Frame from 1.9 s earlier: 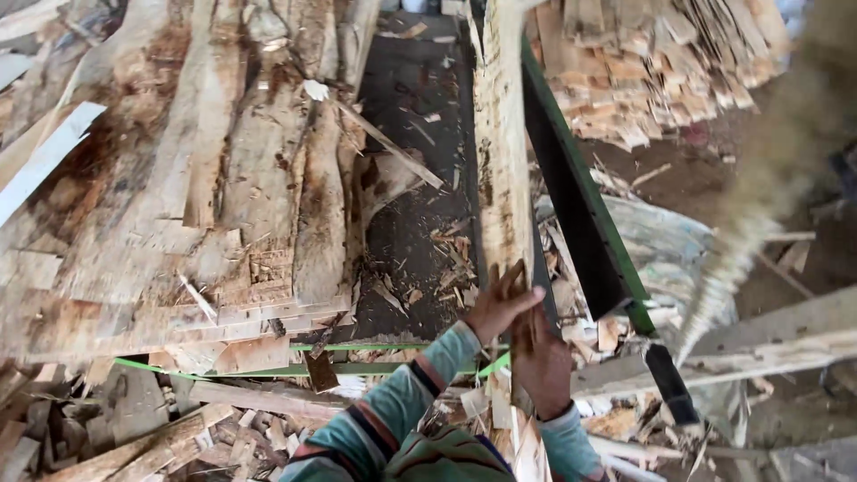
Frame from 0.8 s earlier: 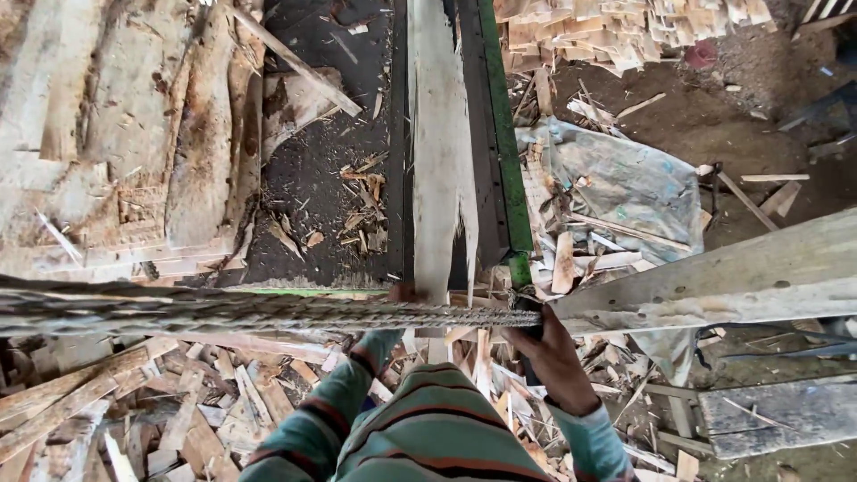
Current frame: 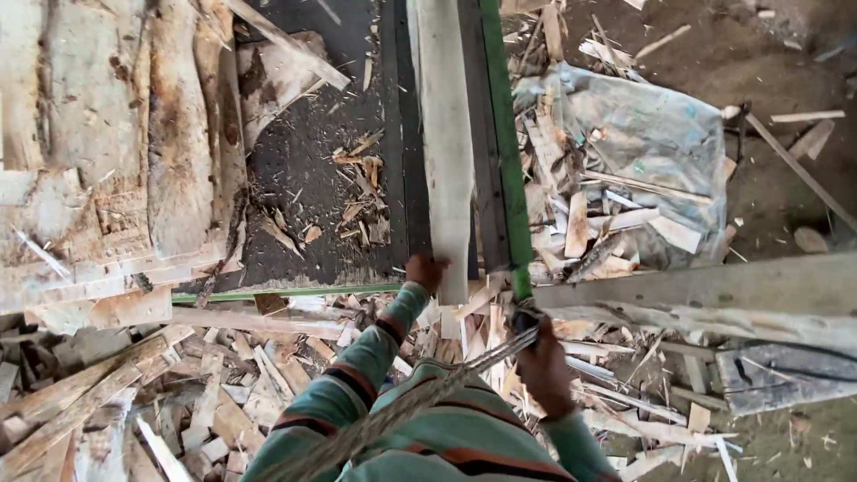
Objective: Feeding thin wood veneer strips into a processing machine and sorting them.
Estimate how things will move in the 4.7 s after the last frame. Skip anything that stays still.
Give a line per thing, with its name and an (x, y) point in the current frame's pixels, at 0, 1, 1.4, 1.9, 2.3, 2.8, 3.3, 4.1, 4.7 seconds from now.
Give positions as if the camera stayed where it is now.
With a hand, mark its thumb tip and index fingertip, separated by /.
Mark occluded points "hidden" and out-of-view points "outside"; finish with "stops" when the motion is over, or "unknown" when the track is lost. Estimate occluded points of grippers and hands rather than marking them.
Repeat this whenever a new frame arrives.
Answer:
pale wide veneer strip: (446, 120) (404, 77) (424, 121) (450, 118) (444, 116) (418, 132) (389, 160) (382, 154) (352, 219)
green cutter blade lever with black handle: (498, 141) (502, 127) (500, 126) (507, 129) (502, 124) (480, 138) (488, 143) (483, 137) (495, 144)
left hand: (449, 257)/(444, 256) (390, 282)/(384, 257) (423, 303)/(425, 290) (454, 280)/(452, 274) (459, 275)/(452, 271) (424, 285)/(426, 276) (309, 360)/(308, 358) (356, 262)/(347, 252) (247, 341)/(250, 346)
right hand: (514, 331)/(516, 324) (516, 342)/(526, 331) (518, 344)/(526, 330) (523, 344)/(531, 330) (525, 334)/(529, 323) (501, 334)/(509, 316) (509, 342)/(519, 324) (519, 340)/(525, 324) (519, 335)/(533, 330)

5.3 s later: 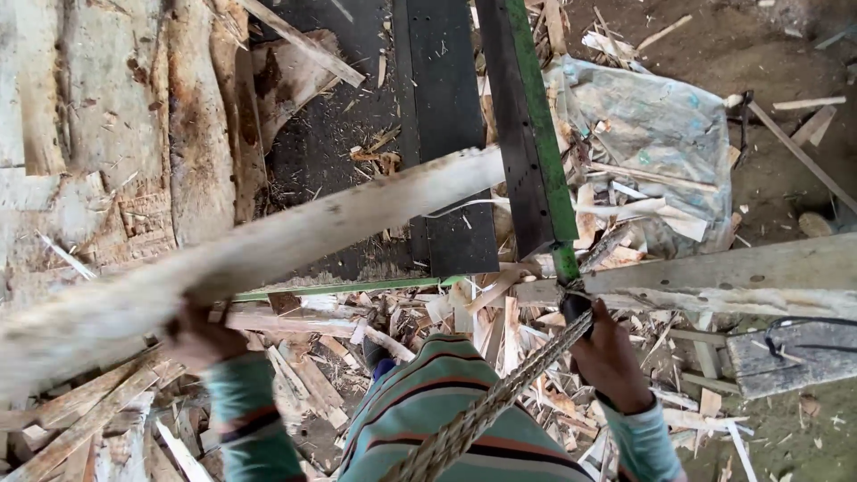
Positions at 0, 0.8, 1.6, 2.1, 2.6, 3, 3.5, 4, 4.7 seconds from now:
pale wide veneer strip: (261, 254) (255, 209) (242, 272) (242, 288) (218, 264) (219, 183) (432, 120) (438, 130) (298, 265)
green cutter blade lever with black handle: (529, 127) (525, 148) (539, 155) (539, 155) (539, 155) (539, 155) (539, 155) (539, 155) (546, 154)
left hand: (182, 295)/(168, 289) (208, 220)/(208, 222) (174, 295)/(178, 294) (172, 307)/(177, 305) (159, 265)/(149, 259) (215, 196)/(213, 188) (401, 202)/(402, 196) (420, 203)/(412, 195) (260, 273)/(260, 257)
right hand: (571, 329)/(573, 317) (532, 323)/(544, 311) (457, 312)/(474, 282) (423, 292)/(415, 305) (541, 361)/(545, 363) (529, 355)/(537, 336) (459, 322)/(456, 311) (439, 298)/(439, 293) (570, 352)/(570, 322)

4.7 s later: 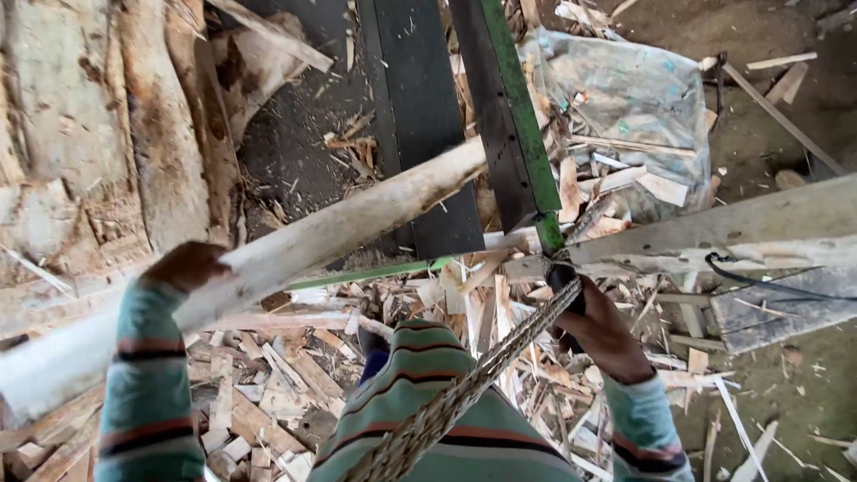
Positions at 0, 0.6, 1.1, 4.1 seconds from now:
pale wide veneer strip: (274, 261) (297, 204) (310, 196) hidden
green cutter blade lever with black handle: (506, 107) (513, 93) (483, 119) (483, 17)
left hand: (235, 273)/(234, 256) (281, 199)/(283, 182) (290, 214)/(280, 200) (171, 259)/(134, 264)
right hand: (554, 313)/(552, 284) (574, 296)/(574, 265) (532, 311)/(534, 289) unknown

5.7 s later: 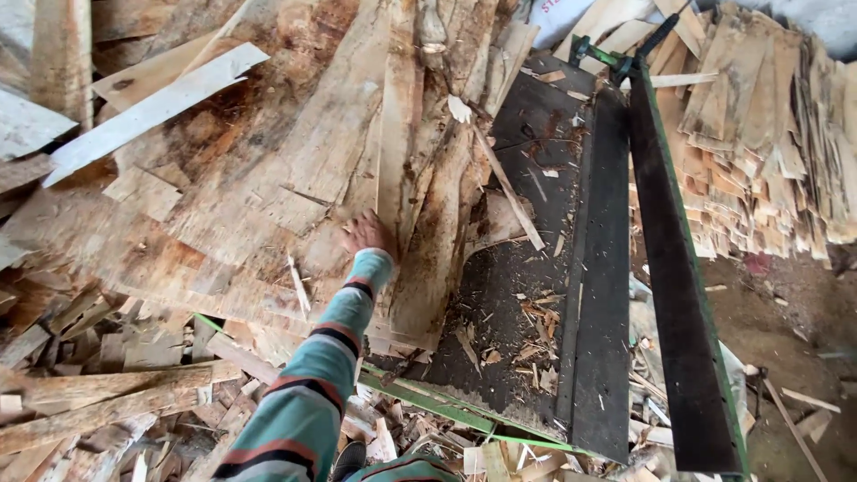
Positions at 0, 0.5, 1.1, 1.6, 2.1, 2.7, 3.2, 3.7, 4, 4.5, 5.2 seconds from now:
narrow brown-stained veneer strip: (398, 100) (417, 128) (416, 290) (609, 283) (591, 311) (612, 317) (604, 306) (621, 302) (599, 290) (588, 293) (575, 292)
green cutter blade lever with black handle: (680, 288) (680, 288) (634, 291) (649, 300) (664, 320) (675, 321) (674, 321) (647, 316) (639, 312) (635, 318) (611, 318)
left hand: (380, 225)/(369, 212) (400, 253)/(394, 245) (395, 412)/(384, 381) (458, 405)/(483, 410) (475, 480)/(477, 444) outside/(493, 435) (504, 466)/(501, 449) (523, 448)/(521, 420) (513, 437)/(504, 397) (512, 407)/(502, 373) (510, 394)/(501, 364)

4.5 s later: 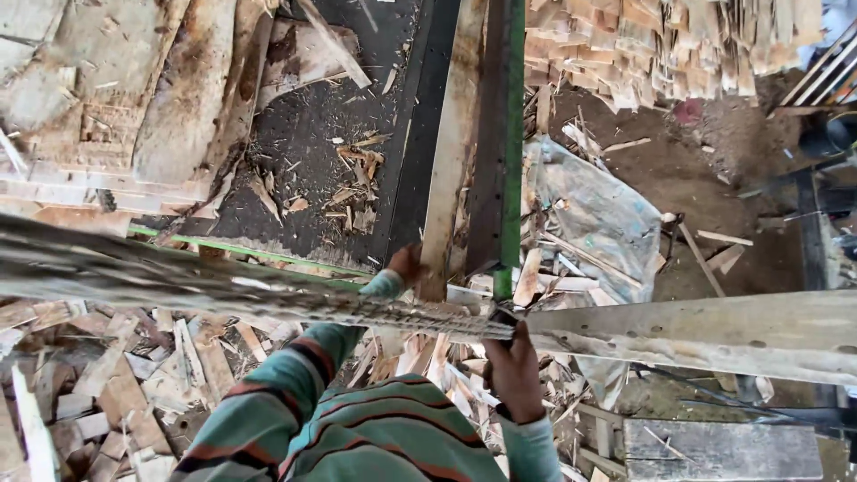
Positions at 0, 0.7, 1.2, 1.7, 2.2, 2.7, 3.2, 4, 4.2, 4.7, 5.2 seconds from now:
narrow brown-stained veneer strip: (454, 134) (454, 140) (435, 143) (434, 146) (437, 142) (446, 114) (379, 118) (408, 117) (436, 104) (471, 104) (467, 109)
green cutter blade lever with black handle: (501, 147) (496, 157) (483, 164) (503, 165) (510, 164) (522, 144) (520, 160) (521, 156) (521, 151) (539, 142) (518, 145)
left hand: (430, 270)/(421, 243) (435, 261)/(425, 237) (411, 275)/(408, 253) (391, 269)/(405, 263) (398, 277)/(405, 275) (403, 265)/(412, 248) (368, 263)/(375, 256) (366, 254)/(384, 249) (396, 250)/(408, 241) (443, 259)/(433, 225) (447, 237)/(442, 203)
right hand: (486, 334)/(489, 330) (487, 342)/(489, 333) (468, 342)/(475, 335) (481, 333)/(490, 328) (489, 338)/(502, 326) (495, 340)/(503, 332) (504, 342)/(508, 326) (500, 333)/(509, 317) (499, 342)/(510, 320) (504, 340)/(512, 332) (492, 342)/(504, 324)

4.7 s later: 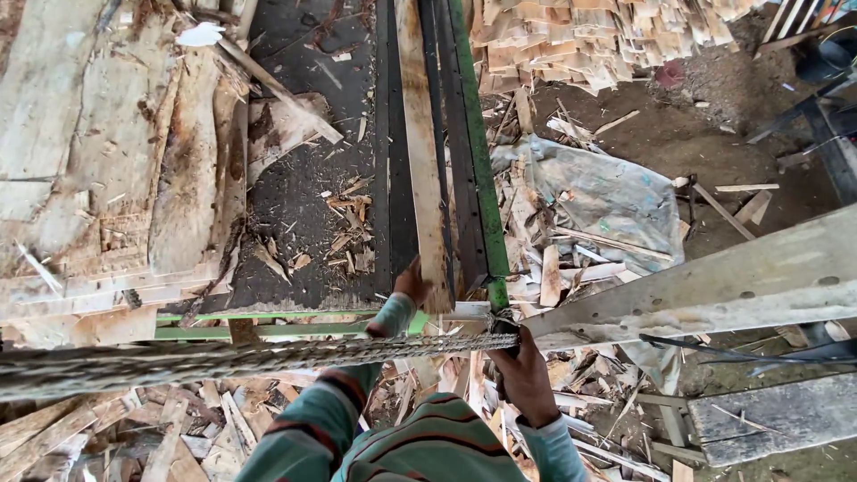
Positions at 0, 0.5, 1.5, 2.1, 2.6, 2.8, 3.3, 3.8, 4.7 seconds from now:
narrow brown-stained veneer strip: (420, 134) (421, 138) (421, 160) (419, 160) (418, 157) (420, 176) (380, 207) (292, 316) (254, 308)
green cutter blade lever with black handle: (473, 154) (458, 161) (455, 182) (453, 186) (458, 170) (458, 172) (453, 178) stops
left hand: (432, 283)/(416, 252) (433, 260)/(421, 229) (425, 260)/(410, 232) (420, 254)/(413, 232) (422, 288)/(415, 264) (397, 311)/(417, 300) (361, 373)/(365, 359) outside outside
right hand: (491, 347)/(499, 337) (483, 352)/(492, 331) (485, 357)/(499, 332) (473, 354)/(487, 340) (474, 353)/(486, 340) (475, 351)/(490, 337) (494, 353)/(488, 338) (314, 333)/(311, 331) (281, 362)/(280, 354)

